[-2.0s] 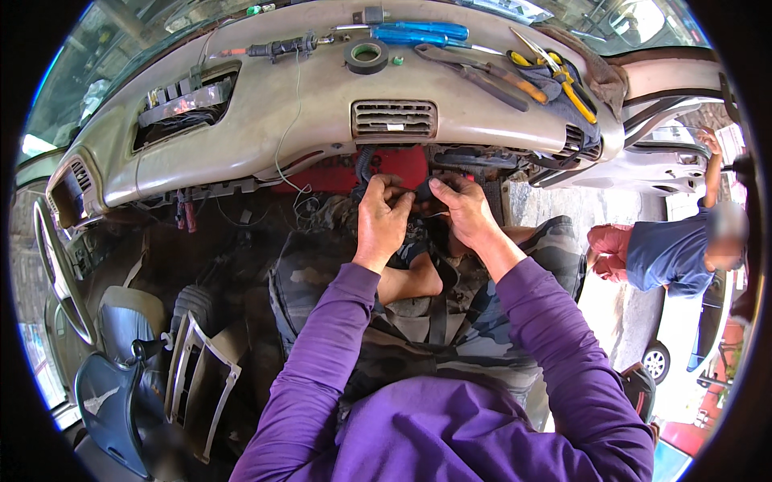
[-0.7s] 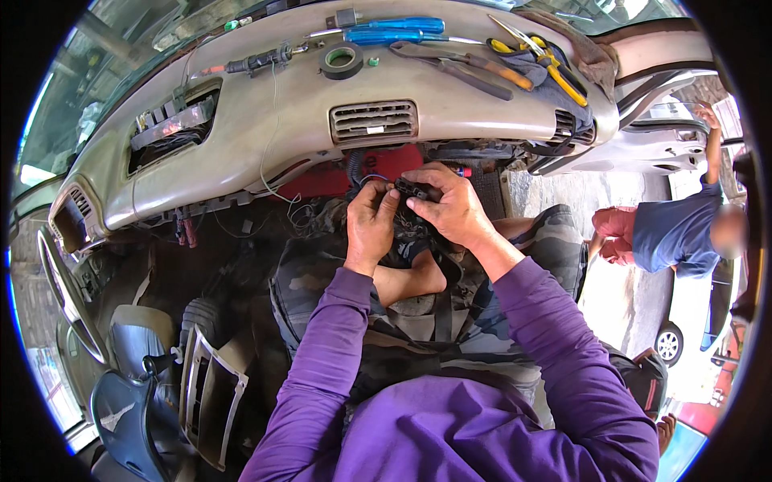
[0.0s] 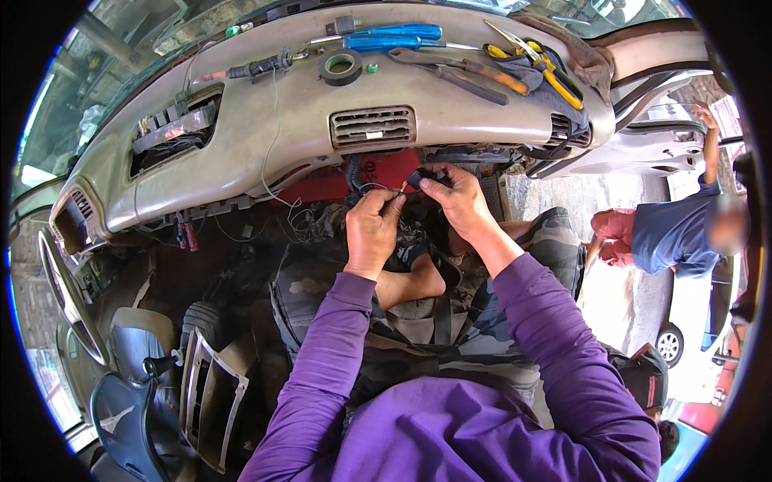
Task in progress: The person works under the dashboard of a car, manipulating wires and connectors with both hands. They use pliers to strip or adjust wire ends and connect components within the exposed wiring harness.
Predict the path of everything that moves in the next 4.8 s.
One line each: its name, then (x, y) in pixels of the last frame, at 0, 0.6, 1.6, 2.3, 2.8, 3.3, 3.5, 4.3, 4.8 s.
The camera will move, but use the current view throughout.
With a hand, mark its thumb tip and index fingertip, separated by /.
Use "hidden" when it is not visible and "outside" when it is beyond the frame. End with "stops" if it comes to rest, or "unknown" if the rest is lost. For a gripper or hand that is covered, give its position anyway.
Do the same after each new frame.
dark gray connector with blue wires: (419, 178) (421, 185) (414, 187) (415, 186) (413, 184) (365, 254) stops
left hand: (401, 198)/(396, 194) (406, 202)/(403, 199) (403, 201)/(398, 199) (413, 204)/(406, 202) (406, 200)/(397, 193) (358, 201)/(352, 181) (359, 197)/(355, 184) (360, 194)/(349, 179) (364, 225)/(359, 215)
right hand: (422, 181)/(419, 170) (431, 179)/(424, 174) (421, 183)/(417, 177) (423, 182)/(419, 177) (422, 183)/(420, 179) (431, 169)/(424, 159) (424, 209)/(418, 195) (477, 91)/(476, 84) (354, 80)/(350, 67)

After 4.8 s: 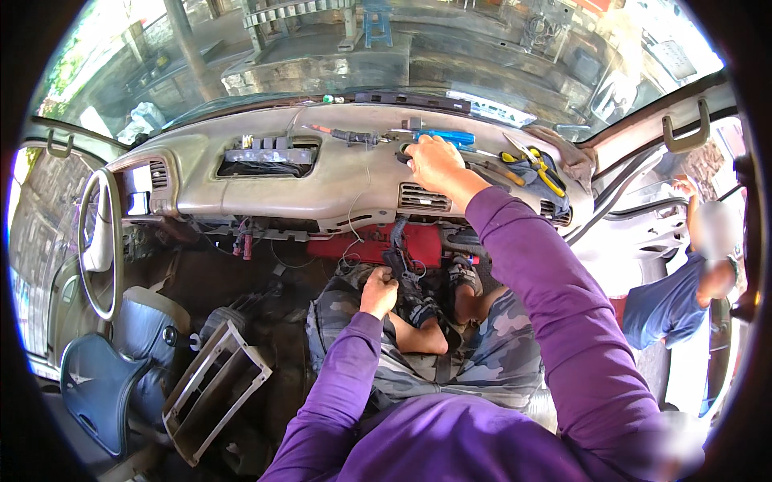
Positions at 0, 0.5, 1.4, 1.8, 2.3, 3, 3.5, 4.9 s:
black electrical tape roll: (407, 152) (417, 287) (448, 353) (407, 177) (398, 163) hidden hidden hidden
left hand: (392, 279)/(388, 272) (424, 295)/(409, 271) (428, 348)/(421, 351) (360, 258)/(363, 255) (339, 318)/(321, 304) (341, 320)/(320, 307) (339, 320)/(319, 308) (334, 315)/(314, 305)
right hand: (413, 165)/(410, 156) (428, 306)/(422, 286) (464, 358)/(455, 358) (414, 190)/(411, 175) (457, 286)/(449, 289) (427, 295)/(425, 296) (444, 297)/(440, 292) (414, 323)/(428, 310)

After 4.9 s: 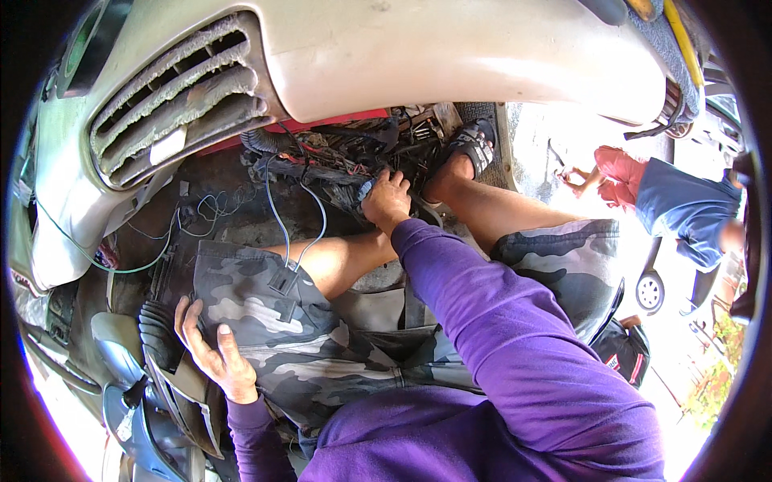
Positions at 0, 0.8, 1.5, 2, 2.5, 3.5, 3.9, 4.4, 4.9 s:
loose teal-green wire: hidden hidden hidden hidden hidden (440, 140) (438, 145) (442, 172) (510, 201)
left hand: (222, 326)/(197, 304) (222, 327)/(196, 304) (225, 328)/(199, 305) (232, 327)/(203, 305) (237, 324)/(205, 299) (237, 314)/(206, 295) (234, 323)/(212, 315) (419, 170)/(409, 134) (505, 173)/(437, 194)
right hand: (371, 198)/(388, 170) (382, 182)/(392, 169) (428, 145)/(430, 137) (430, 143)/(428, 134) (444, 161)/(445, 152) (436, 113)/(437, 118) (437, 138)/(440, 146) (481, 200)/(503, 203) (485, 130)/(457, 97)

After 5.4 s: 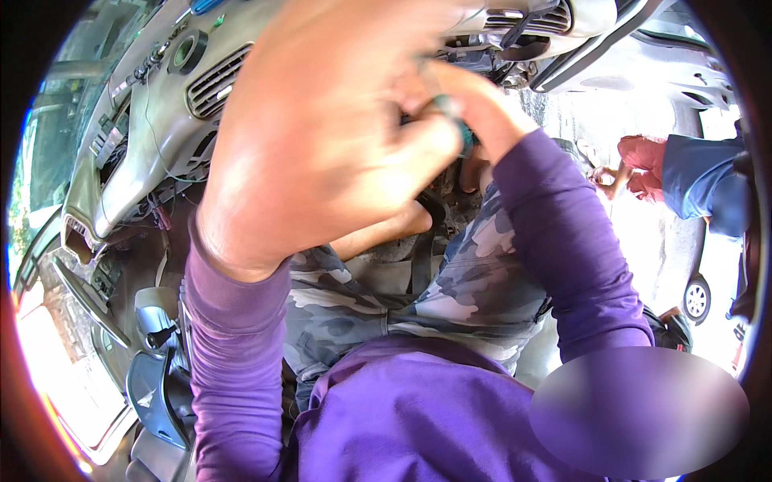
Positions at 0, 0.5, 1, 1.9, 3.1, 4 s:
loose teal-green wire: (460, 128) (577, 130) (462, 81) hidden hidden hidden
short thin wire piece: hidden hidden hidden hidden (376, 174) (333, 145)
left hand: (420, 108)/outside (389, 140)/(386, 145) (390, 141)/(382, 154) (394, 219)/(388, 198) (356, 191)/(360, 168) (331, 157)/(344, 148)
right hand: (365, 96)/(366, 109) (507, 10)/(461, 54) (439, 136)/(411, 114) (415, 153)/(417, 153) (377, 146)/(384, 140) outside

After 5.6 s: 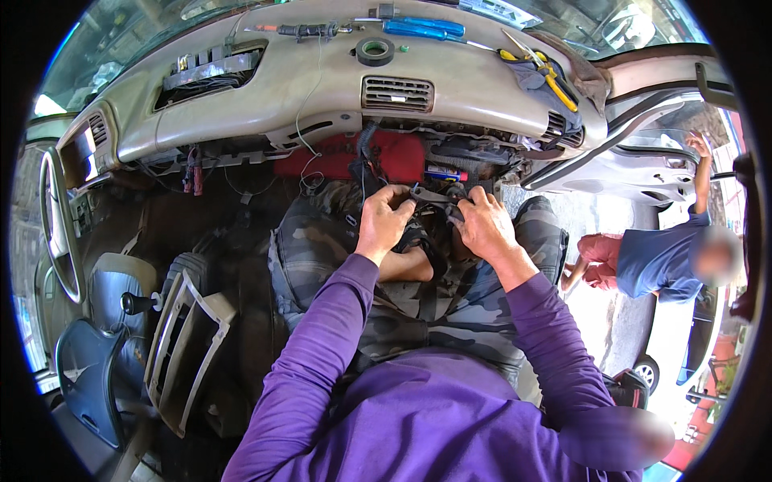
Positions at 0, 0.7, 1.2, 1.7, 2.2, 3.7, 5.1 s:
black electrical tape roll: (375, 51) (375, 51) (375, 51) (375, 51) (379, 48) (423, 182) (461, 180)
worn orange-handled cutting pliers: (444, 202) (470, 187) (461, 184) (475, 60) (486, 59) stops
short thin wire piece: (409, 193) hidden hidden (323, 190) (328, 184) (408, 179) (391, 186)
left hand: (414, 197)/(416, 194) (453, 153)/(458, 161) outside (324, 185)/(327, 185) (335, 180)/(338, 181) (406, 185)/(407, 176) (389, 184)/(391, 187)
right hand: (461, 223)/(462, 205) (465, 199)/(475, 196) (459, 201)/(473, 200) (475, 78)/(486, 66) (388, 64)/(386, 50) (423, 189)/(422, 186) (463, 193)/(460, 177)

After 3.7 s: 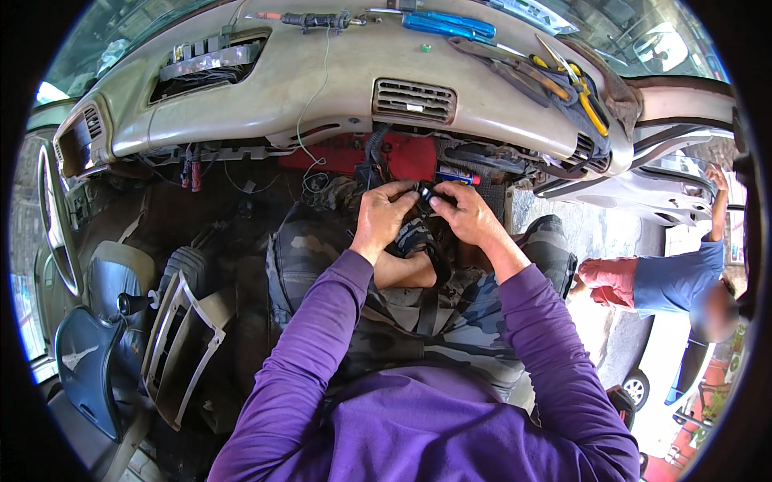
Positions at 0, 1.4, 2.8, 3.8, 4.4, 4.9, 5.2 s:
black electrical tape roll: (433, 195) (474, 196) (455, 188) (446, 194) (439, 201) (476, 159) (533, 162)
short thin wire piece: (417, 189) (398, 195) (412, 189) (415, 191) (416, 195) (390, 181) (376, 174)
left hand: (414, 196)/(417, 185) (397, 193)/(398, 196) (404, 189)/(407, 181) (410, 191)/(412, 184) (414, 197)/(415, 191) (385, 176)/(385, 172) (368, 172)/(370, 167)
right hand: (432, 203)/(431, 197) (475, 210)/(472, 192) (458, 203)/(456, 185) (448, 208)/(444, 189) (437, 215)/(437, 197) (473, 163)/(480, 151) (521, 156)/(518, 158)

